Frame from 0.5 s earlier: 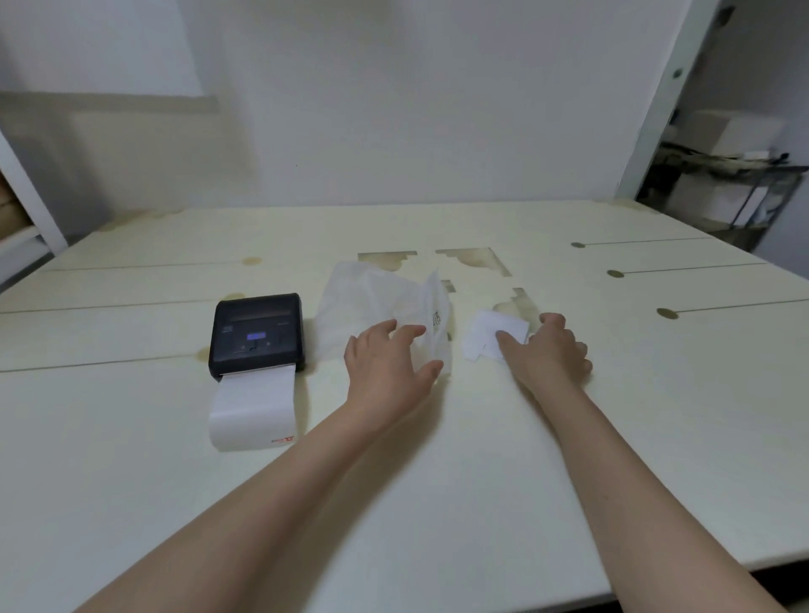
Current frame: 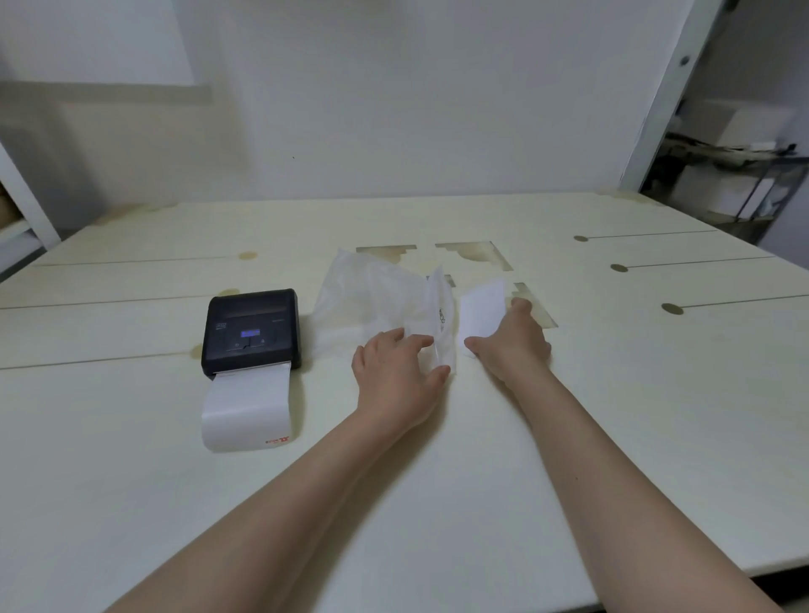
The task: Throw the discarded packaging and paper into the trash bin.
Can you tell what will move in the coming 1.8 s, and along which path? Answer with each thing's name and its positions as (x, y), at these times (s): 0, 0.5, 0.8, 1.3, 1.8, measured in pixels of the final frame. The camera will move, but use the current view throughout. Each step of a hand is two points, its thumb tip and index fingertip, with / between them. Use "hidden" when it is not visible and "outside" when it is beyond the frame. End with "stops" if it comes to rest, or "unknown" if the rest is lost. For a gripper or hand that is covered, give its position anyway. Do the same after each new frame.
translucent white packaging bag: (383, 307) (413, 315) (449, 339) (600, 433) outside
white paper scraps: (482, 312) (518, 292) (521, 331) (709, 394) outside
left hand: (442, 359)/(428, 332) (475, 367)/(473, 369) (490, 389)/(504, 391) (552, 376)/(486, 326) outside
right hand: (472, 339)/(513, 312) (493, 313)/(490, 319) (511, 351)/(505, 352) (693, 427)/(694, 391) outside

